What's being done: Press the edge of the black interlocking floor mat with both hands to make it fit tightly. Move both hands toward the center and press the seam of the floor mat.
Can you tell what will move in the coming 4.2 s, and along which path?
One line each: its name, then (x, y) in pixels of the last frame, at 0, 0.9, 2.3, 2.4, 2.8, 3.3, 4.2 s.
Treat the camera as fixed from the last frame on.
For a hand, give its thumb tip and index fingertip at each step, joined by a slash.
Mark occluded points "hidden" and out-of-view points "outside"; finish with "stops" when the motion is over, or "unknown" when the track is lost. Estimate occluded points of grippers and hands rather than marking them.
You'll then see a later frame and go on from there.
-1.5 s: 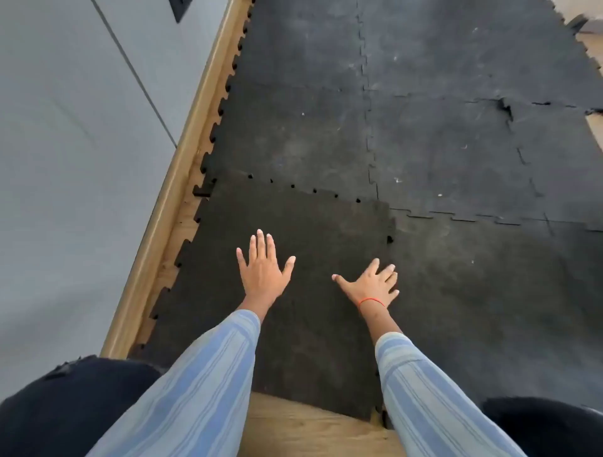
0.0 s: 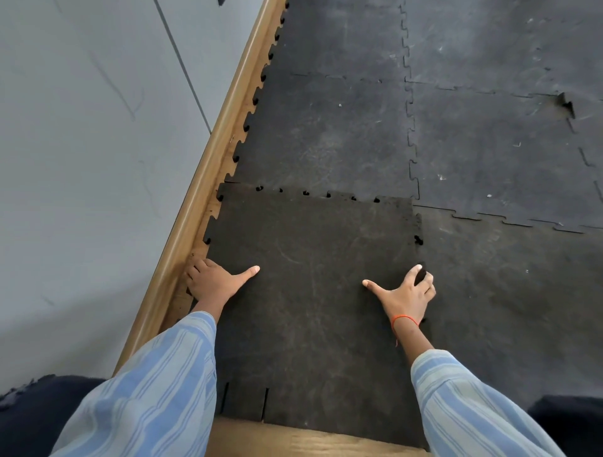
left hand: (258, 268)/(202, 256) (259, 272)/(203, 259) (273, 246)/(215, 236) (273, 246)/(214, 235) (277, 247)/(218, 233) (293, 247)/(256, 207) (288, 239)/(265, 190)
right hand: (365, 279)/(421, 268) (368, 280)/(422, 280) (361, 290)/(426, 273) (362, 290)/(425, 272) (368, 292)/(426, 278) (358, 255)/(392, 232) (320, 216)/(323, 192)

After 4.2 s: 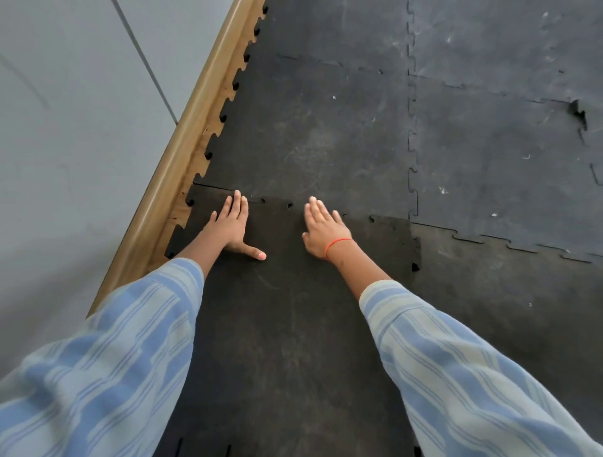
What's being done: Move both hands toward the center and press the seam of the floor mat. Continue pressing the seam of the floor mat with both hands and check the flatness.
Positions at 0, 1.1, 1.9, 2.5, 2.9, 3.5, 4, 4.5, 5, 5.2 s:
black interlocking floor mat tile: (285, 320) (282, 331) (284, 338) (280, 350) (282, 347) (290, 342) stops
left hand: (265, 258)/(241, 196) (316, 298)/(325, 222) (319, 308)/(331, 229) (324, 353)/(347, 270) (326, 354)/(347, 271) (387, 304)/(386, 268) (405, 352)/(418, 322) (394, 323)/(406, 296) (376, 278)/(381, 251) (355, 260)/(347, 229)
right hand: (304, 232)/(309, 202) (333, 251)/(351, 220) (378, 276)/(410, 259) (384, 315)/(419, 299) (384, 316)/(416, 299) (376, 364)/(410, 344) (372, 410)/(413, 395) (370, 386)/(401, 363) (387, 301)/(409, 280) (386, 276)/(405, 255)

